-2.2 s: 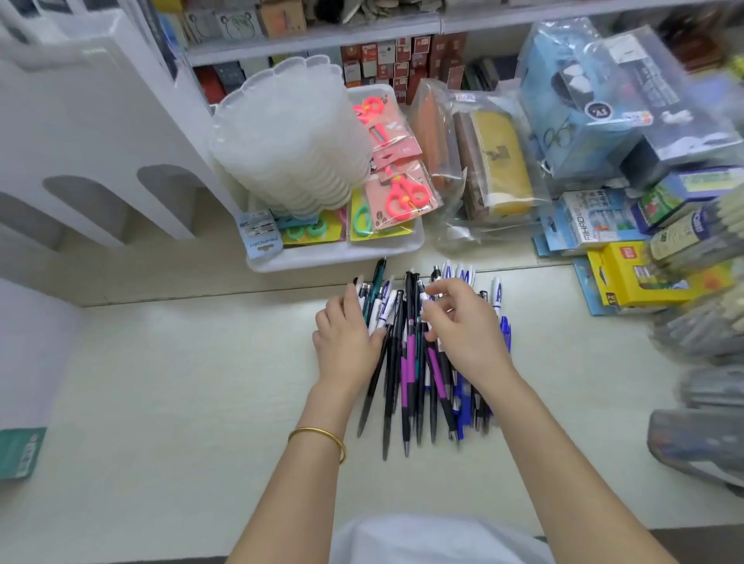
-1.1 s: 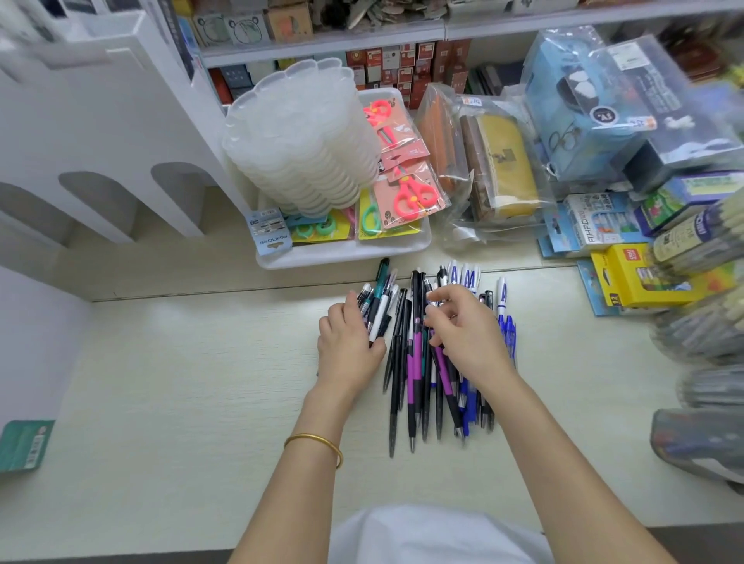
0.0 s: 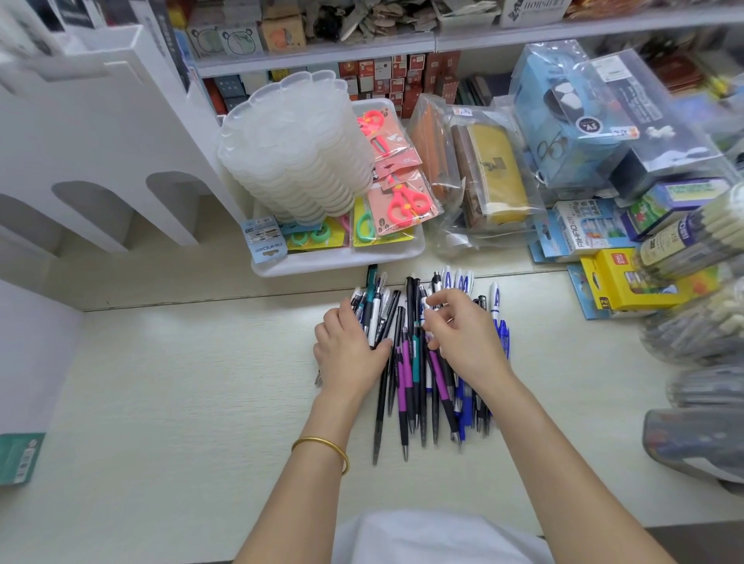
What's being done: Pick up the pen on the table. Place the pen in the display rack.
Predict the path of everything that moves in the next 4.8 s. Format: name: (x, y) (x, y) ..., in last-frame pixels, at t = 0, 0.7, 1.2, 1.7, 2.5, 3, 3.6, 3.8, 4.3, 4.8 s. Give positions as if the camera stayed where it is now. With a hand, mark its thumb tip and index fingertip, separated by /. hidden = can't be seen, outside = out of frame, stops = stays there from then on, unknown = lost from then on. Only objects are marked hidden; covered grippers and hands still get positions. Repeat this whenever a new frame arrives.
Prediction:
bunch of assorted pens: (373, 322) (365, 315) (363, 322) (368, 322) (324, 264) (325, 265) (295, 276) (293, 303) (188, 482) outside
teal and black pens: (370, 293) (361, 291) (371, 293) (356, 313) (294, 152) (253, 266) (289, 219) (284, 263) (314, 462) outside
white pens with blue markings: hidden hidden hidden hidden hidden hidden hidden hidden (138, 423) outside
left hand: (385, 334)/(341, 296) (369, 338)/(342, 308) (349, 334)/(341, 313) (373, 350)/(368, 334) (367, 272)/(334, 217) (364, 280)/(341, 247) (303, 294)/(290, 260) (304, 312)/(287, 287) (230, 493)/(213, 458) outside
right hand: (427, 308)/(424, 299) (424, 311)/(422, 302) (427, 311)/(424, 302) (417, 323)/(410, 319) (358, 277)/(325, 265) (337, 255)/(305, 254) (351, 239)/(336, 228) (236, 246)/(256, 263) (302, 389)/(300, 421) outside

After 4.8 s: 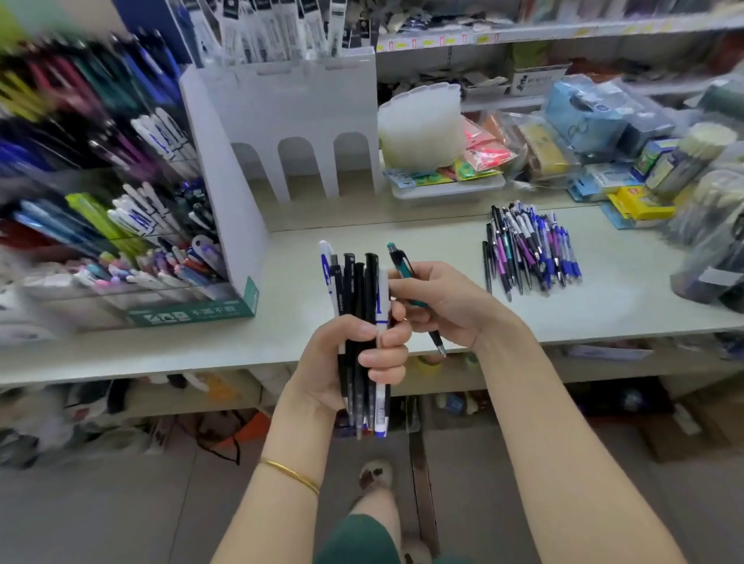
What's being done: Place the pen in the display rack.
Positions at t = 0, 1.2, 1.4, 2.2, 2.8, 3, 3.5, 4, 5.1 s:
bunch of assorted pens: (363, 331) outside outside (12, 106) outside outside outside (0, 166) (39, 167)
teal and black pens: (415, 297) (84, 177) (88, 145) (83, 33) (90, 66) stops
white pens with blue markings: hidden hidden hidden hidden hidden hidden outside (3, 148) (44, 132)
white pens with blue markings: (329, 279) outside outside outside outside outside outside outside (24, 129)
left hand: (405, 329)/(424, 313) outside/(13, 255) outside/(25, 228) (41, 110)/(33, 106) (2, 119)/(7, 103) (1, 128)/(3, 121) outside (12, 169)/(39, 153) (45, 176)/(87, 160)
right hand: (383, 286)/(383, 290) (63, 147)/(60, 158) (71, 113)/(55, 131) (63, 39)/(81, 35) (66, 50)/(52, 12) outside outside/(4, 138) (25, 129)/(25, 127) (84, 104)/(75, 114)

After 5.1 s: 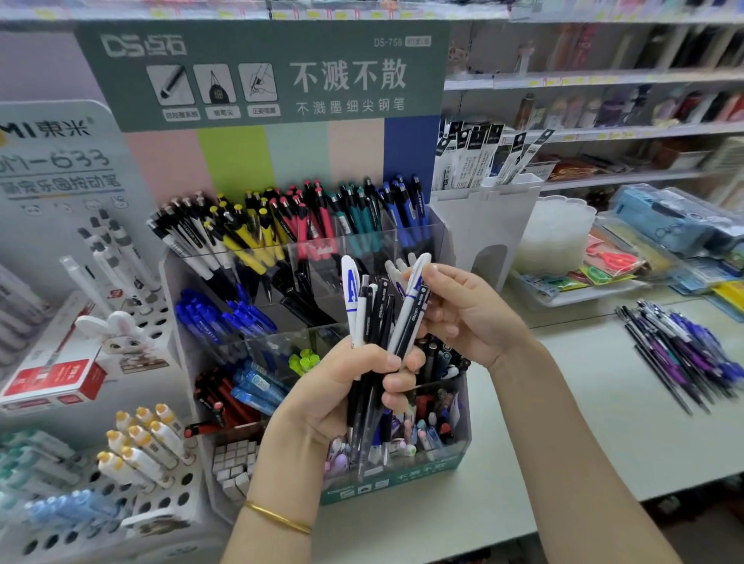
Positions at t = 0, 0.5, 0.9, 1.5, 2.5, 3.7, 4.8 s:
bunch of assorted pens: (372, 349) (315, 351) (334, 365) (353, 318) (375, 307) (358, 349) (269, 359)
white pens with blue markings: (408, 312) (428, 303) (392, 352) (390, 370) stops
white pens with blue markings: (351, 302) (291, 306) (307, 323) (357, 307) (421, 278) hidden (375, 364)
slim black pens: hidden (326, 339) (346, 346) hidden hidden (370, 342) (318, 311)
white pens with black grips: hidden (303, 329) (321, 345) hidden hidden (341, 332) (259, 338)
left hand: (406, 366)/(425, 334) (346, 368)/(351, 337) (371, 376)/(373, 360) (366, 329)/(360, 317) (373, 324)/(363, 322) (387, 336)/(396, 328) (292, 319)/(324, 336)
right hand: (424, 270)/(404, 280) (449, 256)/(445, 276) (389, 352)/(397, 357) (379, 291)/(371, 282) (428, 237)/(431, 252) (356, 292)/(373, 313) (318, 250)/(318, 260)

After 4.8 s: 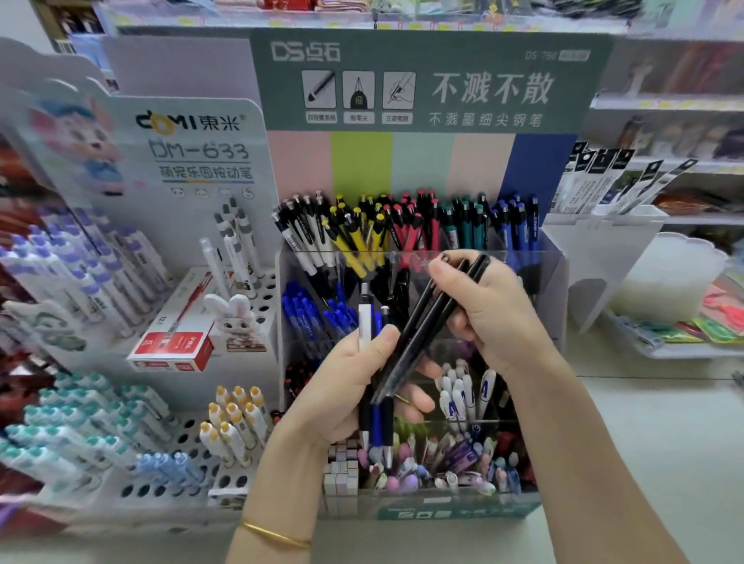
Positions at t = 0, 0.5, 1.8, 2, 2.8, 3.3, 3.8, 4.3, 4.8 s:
bunch of assorted pens: (372, 366) (337, 357) (343, 332) (322, 305) hidden hidden hidden hidden hidden
slim black pens: (424, 326) (423, 286) hidden hidden hidden hidden hidden (392, 307) (392, 307)
white pens with black grips: (365, 343) (329, 340) (369, 324) (355, 305) (303, 202) (280, 203) (301, 213) (315, 233) (315, 233)
blue ballpoint pen: (378, 413) (340, 328) (344, 332) (317, 305) (256, 322) (244, 323) (234, 310) (256, 311) (372, 248)
left hand: (401, 330)/(428, 352) (369, 331)/(354, 347) (355, 325)/(371, 326) (342, 309)/(346, 314) (285, 302)/(281, 283) (270, 296)/(275, 280) (258, 287)/(261, 272) (272, 293)/(286, 282) (315, 323)/(325, 308)
right hand: (433, 263)/(432, 273) (405, 255)/(415, 249) (331, 299)/(332, 293) (315, 267)/(324, 269) (271, 181)/(295, 170) (258, 224)/(264, 144) (297, 203)/(302, 176) (322, 211)/(306, 184) (406, 216)/(398, 213)

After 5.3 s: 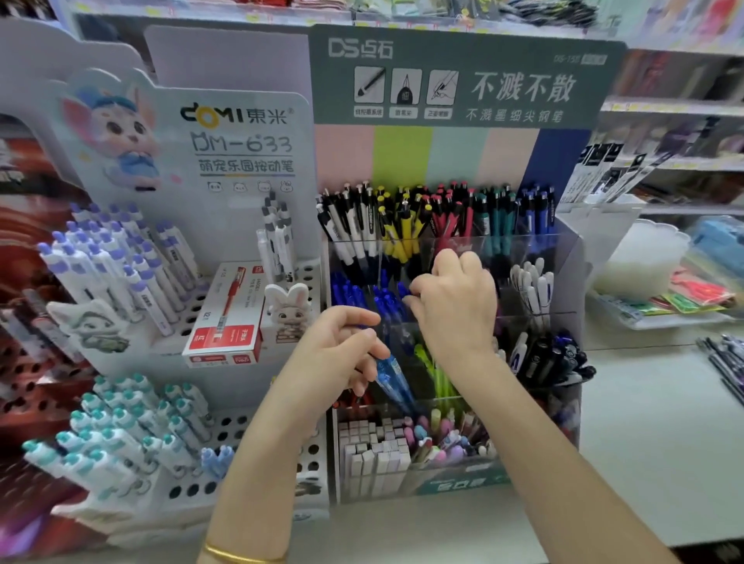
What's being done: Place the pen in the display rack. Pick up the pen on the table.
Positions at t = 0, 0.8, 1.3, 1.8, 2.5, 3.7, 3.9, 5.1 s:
bunch of black, white and purple pens: hidden (741, 390) (741, 390) (741, 390) (724, 380) (727, 372) (723, 373) (717, 373)
left hand: (371, 330)/(382, 317) (722, 449)/(734, 440) outside outside/(728, 389) (734, 384)/(704, 365) outside/(700, 351) (742, 376)/(697, 350) (724, 386)/(710, 373)
right hand: (404, 301)/(424, 299) outside outside outside outside outside outside outside

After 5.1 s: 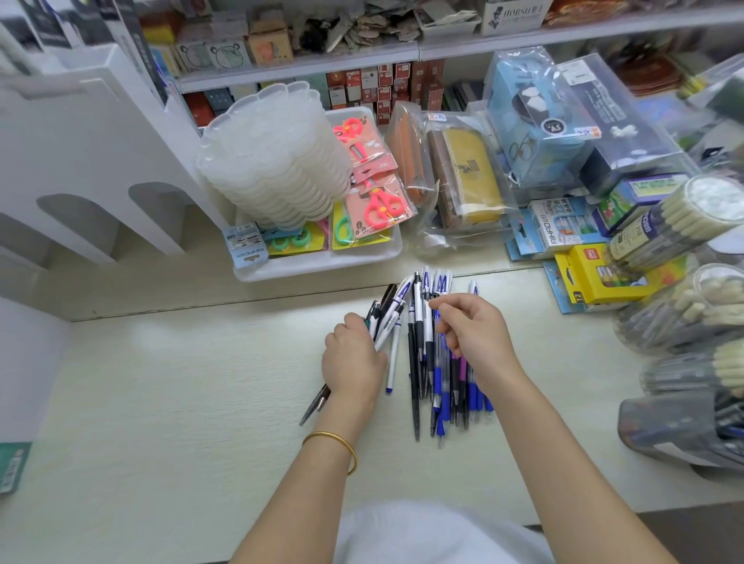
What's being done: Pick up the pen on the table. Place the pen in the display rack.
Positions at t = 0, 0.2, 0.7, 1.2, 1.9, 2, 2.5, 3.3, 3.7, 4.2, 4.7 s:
bunch of black, white and purple pens: (378, 329) (379, 330) (363, 333) (330, 267) (358, 224) (364, 227) (363, 232) (303, 256) (234, 329) (114, 471) outside
left hand: (364, 351)/(358, 332) (359, 347)/(358, 330) (366, 353)/(355, 334) (357, 278)/(337, 255) (391, 247)/(360, 203) (397, 254)/(357, 191) (393, 260)/(360, 211) (337, 277)/(305, 254) (247, 354)/(239, 327) (100, 502)/(134, 452) outside
right hand: (445, 307)/(429, 302) (448, 312)/(432, 307) (430, 326)/(413, 322) (387, 332)/(371, 342) (367, 268)/(356, 275) (363, 256)/(344, 255) (367, 258)/(341, 248) (357, 264)/(336, 256) (222, 256)/(219, 239) (111, 385)/(115, 386) outside

